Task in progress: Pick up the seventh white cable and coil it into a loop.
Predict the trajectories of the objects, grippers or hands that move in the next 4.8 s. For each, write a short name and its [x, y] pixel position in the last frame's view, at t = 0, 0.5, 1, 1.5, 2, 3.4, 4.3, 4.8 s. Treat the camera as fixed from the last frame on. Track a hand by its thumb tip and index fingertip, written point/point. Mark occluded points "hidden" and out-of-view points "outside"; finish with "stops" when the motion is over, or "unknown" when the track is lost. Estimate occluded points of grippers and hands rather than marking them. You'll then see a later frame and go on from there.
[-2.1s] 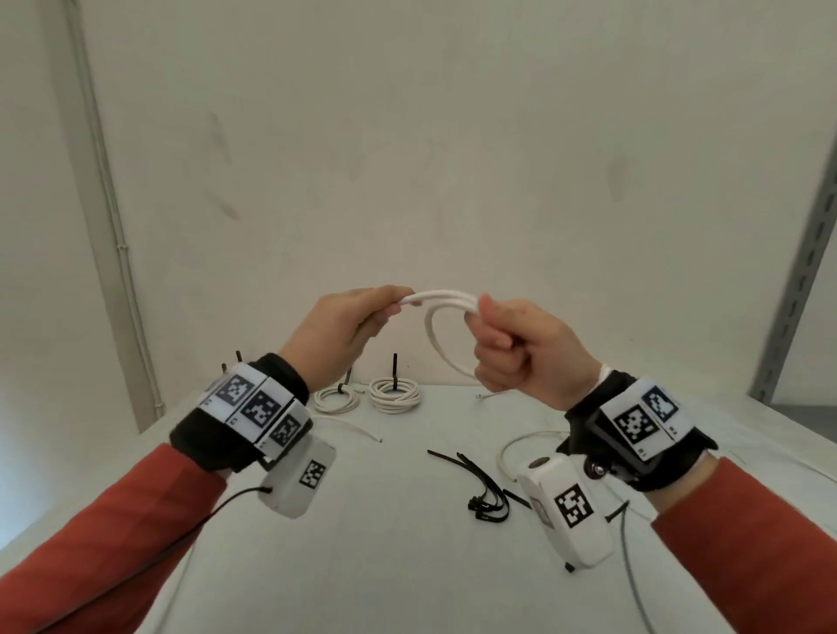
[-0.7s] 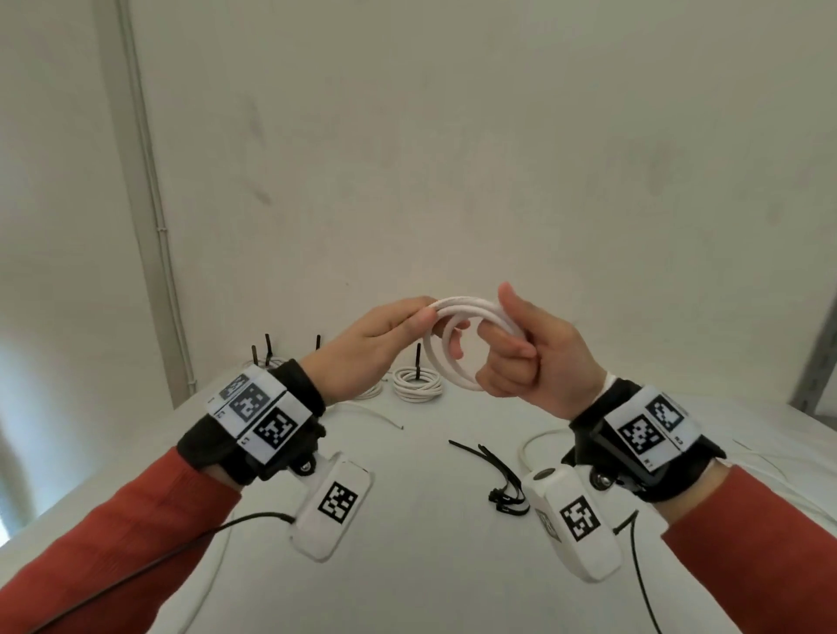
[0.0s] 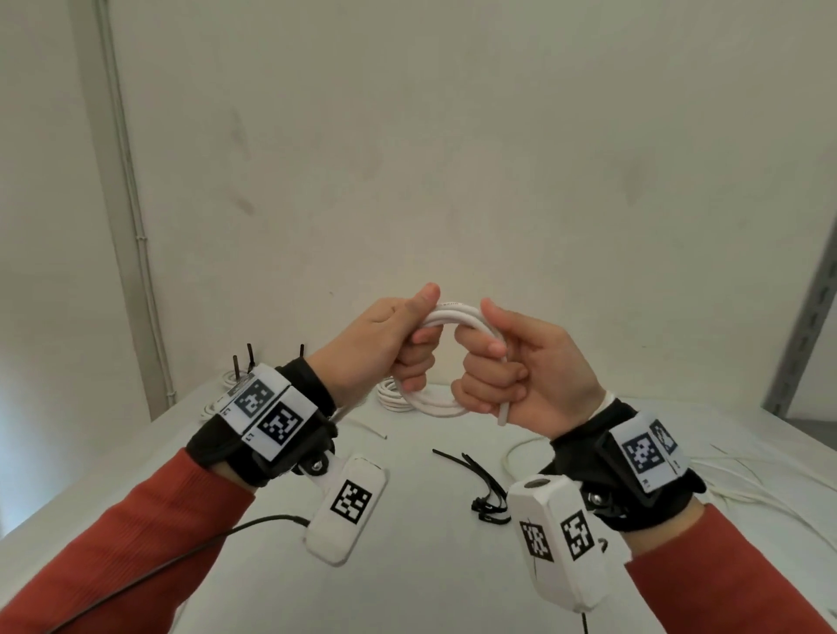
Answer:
long white cable: [451, 356] [544, 281] [501, 270] [416, 368] [461, 360] [427, 381] [443, 309] [440, 374]
left hand: [439, 283]/[416, 338] [381, 322]/[401, 337] [398, 397]/[405, 382] [388, 355]/[395, 338] [381, 321]/[403, 315] [353, 323]/[366, 319] [395, 390]/[405, 375] [372, 353]/[373, 353]
right hand: [477, 299]/[494, 348] [593, 253]/[580, 257] [490, 244]/[483, 253] [412, 356]/[412, 396] [492, 308]/[502, 351] [449, 318]/[462, 376] [397, 350]/[409, 337] [434, 356]/[457, 410]

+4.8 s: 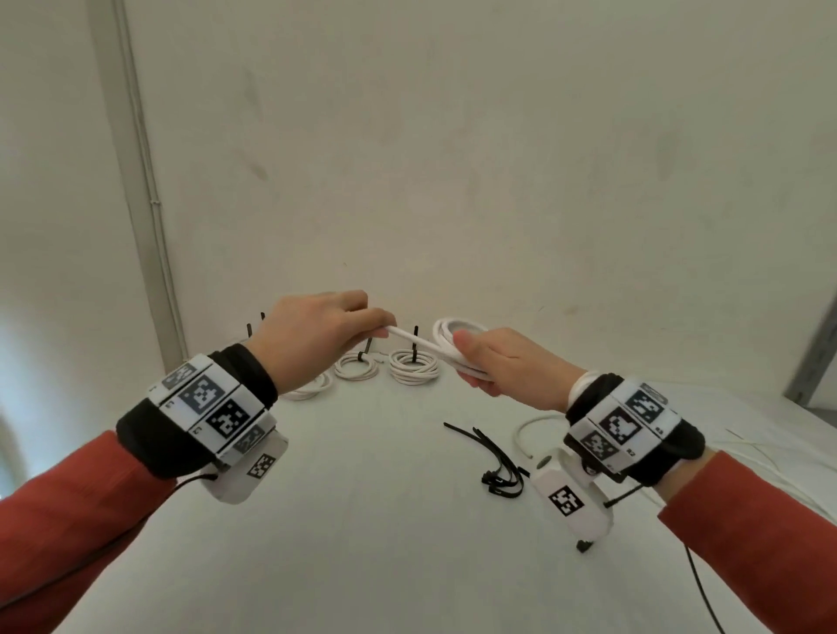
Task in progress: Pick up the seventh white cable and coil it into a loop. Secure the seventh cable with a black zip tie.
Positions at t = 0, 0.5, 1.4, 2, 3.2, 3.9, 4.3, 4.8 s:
long white cable: [458, 345] [538, 283] [453, 329] [428, 394] [466, 421] [492, 428] [461, 413] [440, 399]
black zip tie: [583, 544] [583, 544] [583, 544] [583, 544] [583, 544] [583, 544] [583, 544] [537, 433]
left hand: [388, 321]/[389, 322] [410, 346]/[430, 313] [419, 373]/[406, 375] [426, 345]/[410, 358] [457, 339]/[449, 355] [468, 371]/[471, 385] [441, 366]/[445, 376] [420, 353]/[423, 364]
right hand: [452, 326]/[473, 382] [603, 245]/[573, 285] [417, 339]/[422, 355] [441, 314]/[435, 401] [469, 328]/[492, 366] [514, 373]/[498, 382] [605, 520]/[573, 517] [560, 443]/[567, 434]

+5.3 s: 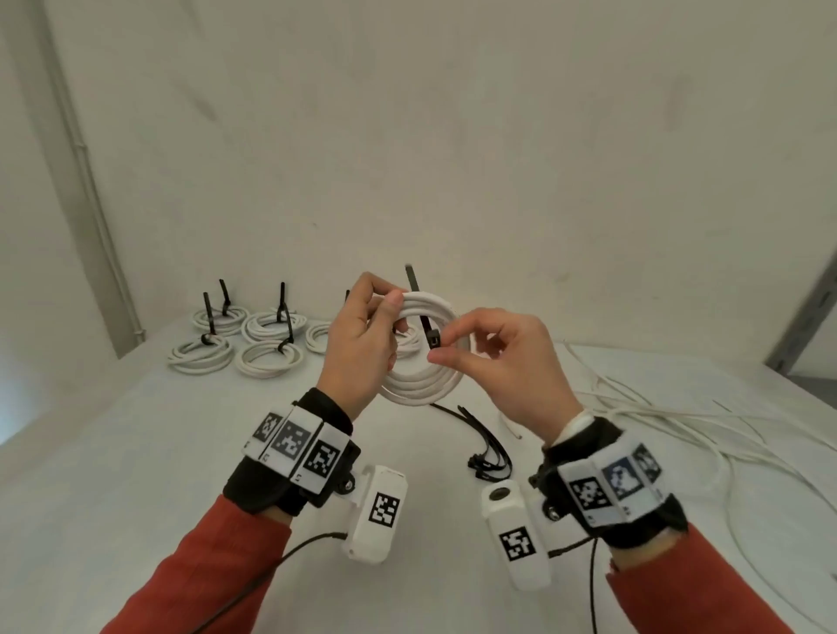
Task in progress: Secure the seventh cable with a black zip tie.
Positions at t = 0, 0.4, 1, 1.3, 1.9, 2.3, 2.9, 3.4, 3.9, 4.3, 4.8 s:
long white cable: [418, 349] [441, 359] [460, 374] [458, 385] [466, 392] [469, 385] [459, 389] [445, 387] [440, 372] [431, 339] [407, 327]
black zip tie: [421, 307] [436, 283] [468, 306] [462, 315] [480, 315] [481, 313] [475, 312] [474, 322] [484, 324] [466, 322] [445, 304]
left hand: [395, 290]/[400, 305] [422, 296]/[427, 312] [447, 314]/[444, 329] [454, 326]/[445, 338] [463, 338]/[448, 340] [465, 340]/[452, 340] [467, 337]/[440, 341] [465, 341]/[441, 345] [466, 347]/[448, 340] [444, 336]/[438, 330] [423, 310]/[419, 302]
right hand: [428, 356]/[440, 345] [437, 321]/[446, 311] [469, 300]/[467, 303] [460, 306]/[458, 311] [485, 292]/[491, 285] [484, 306]/[482, 291] [491, 297]/[467, 293] [482, 299]/[477, 272] [488, 305]/[493, 255] [470, 309]/[468, 342] [462, 327]/[433, 326]

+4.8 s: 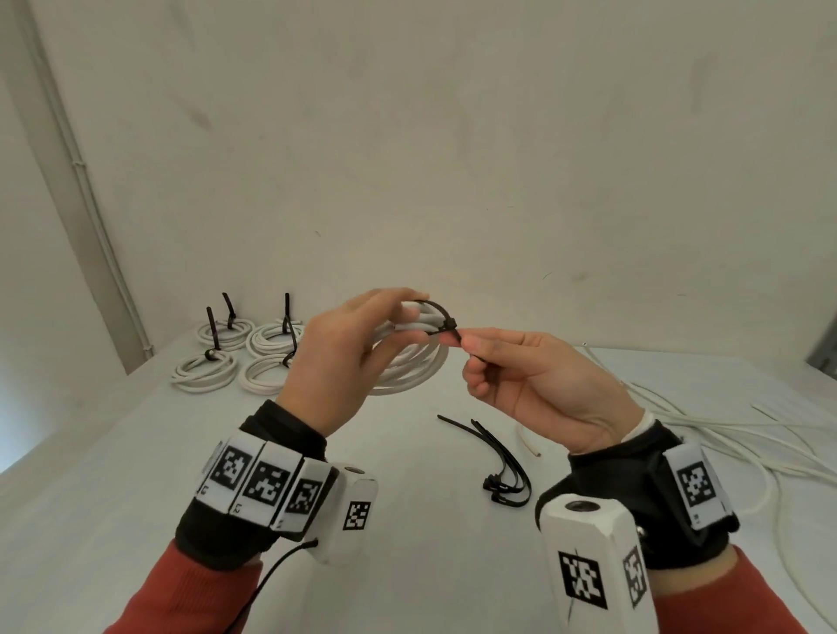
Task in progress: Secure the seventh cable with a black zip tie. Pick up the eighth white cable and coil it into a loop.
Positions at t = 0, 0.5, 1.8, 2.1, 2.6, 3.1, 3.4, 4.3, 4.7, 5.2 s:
long white cable: [405, 350] [399, 342] [386, 358] [365, 369] [339, 384] stops
black zip tie: [449, 323] [423, 311] [392, 318] [366, 334] [339, 362] stops
short white cable: [739, 447] [739, 447] [739, 447] [739, 447] [739, 447] [739, 447] [717, 463] outside hidden hidden
left hand: [425, 328]/[420, 320] [406, 295]/[394, 299] [363, 306]/[361, 307] [336, 337]/[346, 344] [328, 385]/[308, 386] [431, 369]/[433, 371] [569, 416]/[572, 419] [660, 215]/[683, 241] [448, 40]/[485, 64] [202, 59]/[239, 84]
right hand: [469, 346]/[438, 343] [442, 356]/[409, 316] [437, 336]/[443, 317] [384, 380]/[384, 362] [356, 377]/[366, 384] [456, 371]/[459, 365] [640, 477]/[659, 447] [769, 279]/[789, 328] [689, 333]/[729, 391] [752, 234]/[751, 303]

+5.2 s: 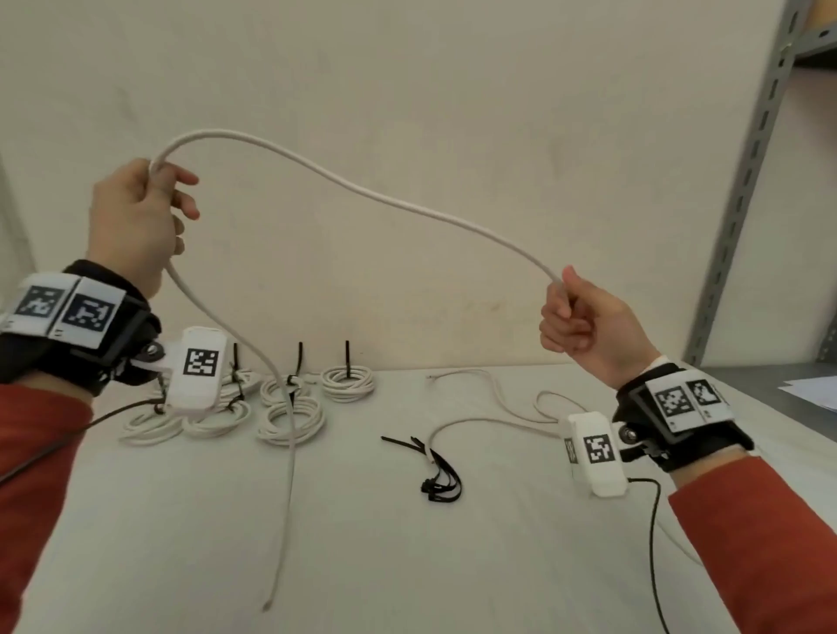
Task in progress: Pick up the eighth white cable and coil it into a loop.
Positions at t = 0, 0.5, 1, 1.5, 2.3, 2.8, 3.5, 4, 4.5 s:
short white cable: [288, 154] [334, 210] [424, 298] [392, 277] [363, 329] [372, 328] [401, 320] [426, 273] [471, 224]
left hand: [161, 164]/[192, 182] [207, 253]/[219, 249] [286, 302]/[303, 303] [276, 250]/[296, 246] [305, 258]/[315, 261] [318, 269]/[323, 276] [311, 252]/[318, 258] [314, 257]/[335, 251] [318, 284]/[344, 240]
right hand: [562, 266]/[567, 311] [530, 205]/[517, 183] [477, 174]/[470, 173] [423, 301]/[410, 308] [347, 347]/[403, 374] [373, 328]/[419, 365] [397, 342]/[437, 362] [454, 239]/[440, 285] [512, 199]/[503, 190]

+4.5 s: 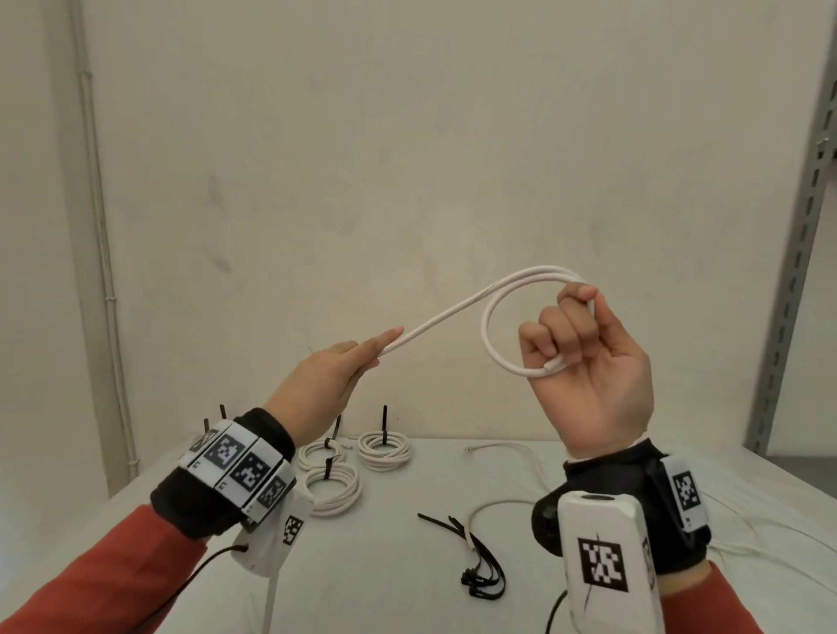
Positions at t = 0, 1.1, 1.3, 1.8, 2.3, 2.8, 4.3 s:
short white cable: [530, 318] [443, 374] [437, 380] [407, 370] [424, 379] [492, 366] [440, 426]
left hand: [378, 363]/[404, 322] [397, 376]/[403, 355] [400, 345]/[422, 344] [368, 302]/[380, 367] [412, 331]/[400, 371] [405, 390]/[417, 408] [377, 377]/[390, 378]
right hand: [568, 296]/[563, 291] [436, 375]/[452, 413] [451, 322]/[468, 390] [436, 307]/[419, 364] [464, 325]/[444, 359] [526, 328]/[524, 345] [439, 394]/[427, 455]

